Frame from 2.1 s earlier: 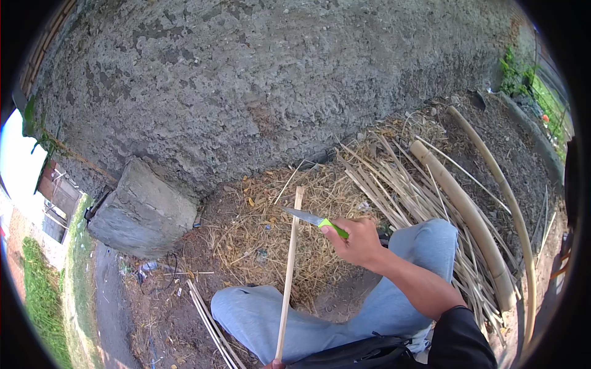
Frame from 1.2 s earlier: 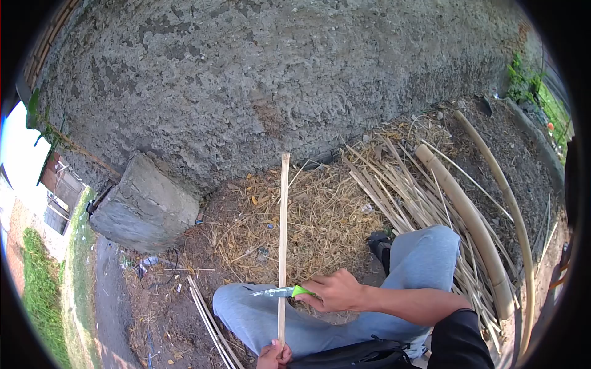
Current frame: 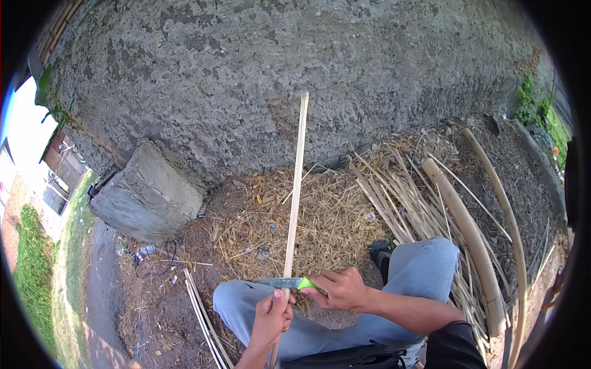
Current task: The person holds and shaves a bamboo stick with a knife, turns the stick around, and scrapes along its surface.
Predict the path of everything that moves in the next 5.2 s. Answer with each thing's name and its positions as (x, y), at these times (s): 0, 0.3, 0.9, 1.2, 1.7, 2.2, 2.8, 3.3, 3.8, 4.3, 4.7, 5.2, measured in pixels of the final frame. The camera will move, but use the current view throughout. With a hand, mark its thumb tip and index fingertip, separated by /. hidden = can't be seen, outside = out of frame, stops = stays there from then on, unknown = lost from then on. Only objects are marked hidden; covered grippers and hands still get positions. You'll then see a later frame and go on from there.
long thin bamboo strip: (293, 231) (298, 234) (300, 241) (301, 248) (302, 261) (283, 263) (296, 254) (289, 242) (295, 255) (293, 266) (292, 273) (290, 261)
knife with green handle: (300, 283) (306, 264) (318, 241) (328, 229) (342, 201) (375, 173) (305, 275) (297, 283) (322, 235) (330, 211) (332, 207) (298, 286)
left hand: (277, 289)/(292, 303) (282, 297)/(294, 312) (276, 327)/(284, 342) (273, 342)/(279, 355) (274, 358)/outside (255, 363)/outside (269, 342)/(276, 354) (272, 334)/(277, 345) (274, 350)/(277, 358) (270, 361)/outside (268, 366)/outside (270, 354)/(275, 362)
right hand: (305, 290)/(313, 281) (311, 269)/(320, 263) (320, 246)/(329, 243) (331, 234)/(339, 235) (345, 207)/(354, 211) (375, 184)/(372, 197) (312, 281)/(320, 273) (301, 291)/(314, 283) (324, 242)/(334, 242) (331, 219)/(341, 223) (335, 212)/(345, 217) (306, 283)/(318, 277)

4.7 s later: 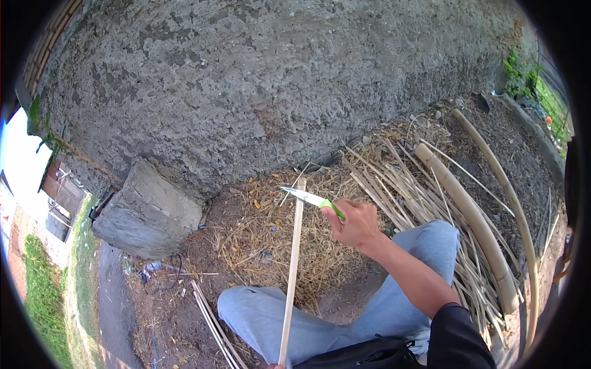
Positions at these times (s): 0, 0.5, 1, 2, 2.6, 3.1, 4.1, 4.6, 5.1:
long thin bamboo strip: (293, 272) (289, 260) (288, 267) (282, 279) (258, 257) (238, 250) (356, 161) (333, 220) (318, 232)
knife with green handle: (322, 203) (297, 284) (301, 267) (328, 194) (339, 201) (308, 231) (381, 162) (363, 189) (346, 201)
left hand: (278, 366)/outside (279, 354)/(285, 362) (277, 356)/outside outside (228, 332)/(230, 330) (236, 258)/(227, 267) (300, 244)/(297, 243) (252, 343)/(246, 332) (280, 316)/(266, 304)
right hand: (325, 208)/(336, 212) (304, 280)/(316, 274) (310, 263)/(324, 257) (333, 201)/(343, 205) (334, 212)/(346, 222) (309, 242)/(313, 220) (361, 167)/(352, 160) (337, 199)/(334, 203) (321, 215)/(321, 221)

